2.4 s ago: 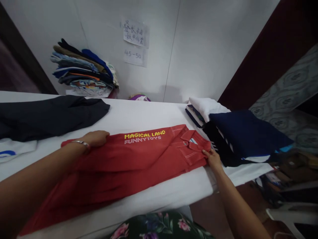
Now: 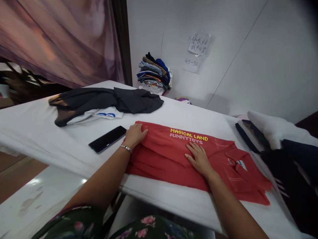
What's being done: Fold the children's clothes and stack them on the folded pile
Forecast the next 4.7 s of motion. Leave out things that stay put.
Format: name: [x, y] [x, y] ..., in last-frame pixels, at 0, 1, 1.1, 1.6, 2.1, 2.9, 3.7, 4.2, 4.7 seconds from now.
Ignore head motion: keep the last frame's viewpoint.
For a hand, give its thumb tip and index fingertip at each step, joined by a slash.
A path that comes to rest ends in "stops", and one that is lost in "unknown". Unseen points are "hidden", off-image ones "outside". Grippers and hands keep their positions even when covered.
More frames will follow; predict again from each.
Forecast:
red children's polo shirt: [186, 156] [184, 157] [184, 157] [179, 157] [177, 155] stops
left hand: [147, 129]/[143, 127] [143, 128]/[141, 125] [139, 136]/[137, 132] [132, 160]/[136, 150] [134, 157]/[144, 151] [159, 151]/[160, 140] [155, 153]/[159, 147] [157, 152]/[158, 140] [158, 152]/[159, 140]
right hand: [186, 155]/[186, 146] [183, 163]/[182, 150] [183, 163]/[182, 151] [215, 171]/[213, 161] [241, 178]/[240, 172] [201, 168]/[203, 155] [239, 170]/[234, 161] [226, 163]/[230, 156] [203, 146]/[206, 141]

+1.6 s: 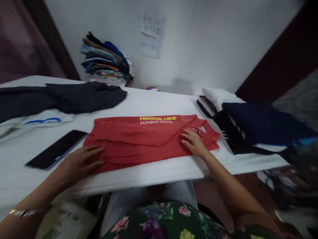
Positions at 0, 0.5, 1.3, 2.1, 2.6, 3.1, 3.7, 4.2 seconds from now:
left hand: [101, 160]/[104, 150] [105, 158]/[116, 149] [130, 142]/[130, 132] [127, 146]/[131, 139] [129, 144]/[128, 133] [130, 143]/[129, 133] [124, 140]/[124, 132] [99, 127]/[101, 120]
right hand: [183, 141]/[181, 134] [202, 140]/[202, 136] [172, 143]/[173, 132] [199, 134]/[196, 129] [191, 132]/[194, 127] [172, 126]/[175, 121] [160, 138]/[160, 129] [160, 138]/[161, 129]

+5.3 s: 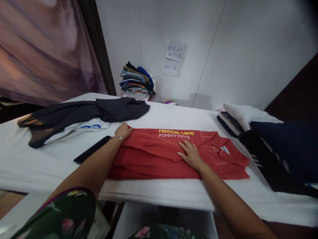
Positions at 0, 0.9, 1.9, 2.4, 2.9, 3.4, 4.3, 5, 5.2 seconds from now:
left hand: [131, 128]/[127, 126] [149, 132]/[146, 128] [146, 132]/[146, 129] [146, 132]/[146, 129] [146, 131]/[146, 128] [146, 131]/[146, 129] [147, 131]/[147, 129] [147, 132]/[146, 132] [148, 131]/[148, 129]
right hand: [178, 153]/[178, 143] [206, 131]/[203, 128] [210, 133]/[212, 133] [201, 136]/[200, 133] [205, 144]/[204, 139] [218, 134]/[220, 136] [211, 139]/[212, 135] [207, 157]/[206, 150] [222, 164]/[220, 157]

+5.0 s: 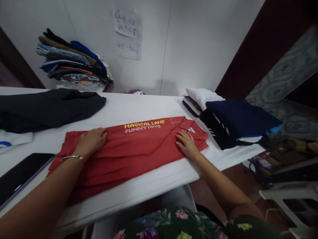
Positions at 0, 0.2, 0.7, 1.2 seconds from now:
red children's polo shirt: [137, 149] [138, 151] [146, 149] [146, 149]
left hand: [106, 133]/[106, 134] [107, 132]/[107, 129] [77, 163]/[75, 154] [62, 171]/[53, 169]
right hand: [177, 142]/[176, 136] [189, 144]/[188, 139] [166, 149]/[162, 142] [134, 157]/[132, 146]

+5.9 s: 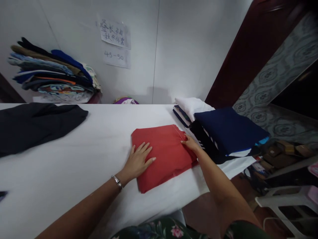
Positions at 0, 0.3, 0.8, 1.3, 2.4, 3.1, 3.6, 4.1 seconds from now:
red children's polo shirt: [163, 154] [164, 153] [162, 154] [162, 154] [162, 154] [164, 153] [150, 152] [151, 151]
left hand: [155, 158]/[153, 147] [152, 146]/[149, 138] [151, 145]/[147, 139] [153, 139]/[147, 134] [152, 155]/[152, 146] [141, 134]/[138, 135] [126, 135]/[123, 135] [126, 131]/[125, 132]
right hand: [181, 140]/[181, 131] [183, 140]/[183, 131] [164, 147]/[166, 137] [164, 146]/[166, 139] [164, 169]/[163, 157] [194, 154]/[200, 146] [180, 147]/[181, 139] [155, 187]/[153, 181]

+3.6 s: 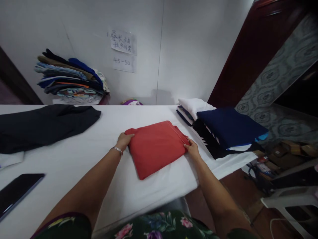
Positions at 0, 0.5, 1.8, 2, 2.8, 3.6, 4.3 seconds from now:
left hand: [135, 132]/[133, 132] [135, 129]/[134, 130] [149, 134]/[145, 129] [151, 136]/[146, 132] [149, 136]/[146, 133] [136, 144]/[130, 141] [143, 143]/[141, 139]
right hand: [184, 143]/[185, 137] [163, 174]/[161, 171] [157, 150]/[157, 140] [165, 146]/[167, 138] [167, 134]/[171, 130] [181, 139]/[186, 133] [184, 144]/[187, 137]

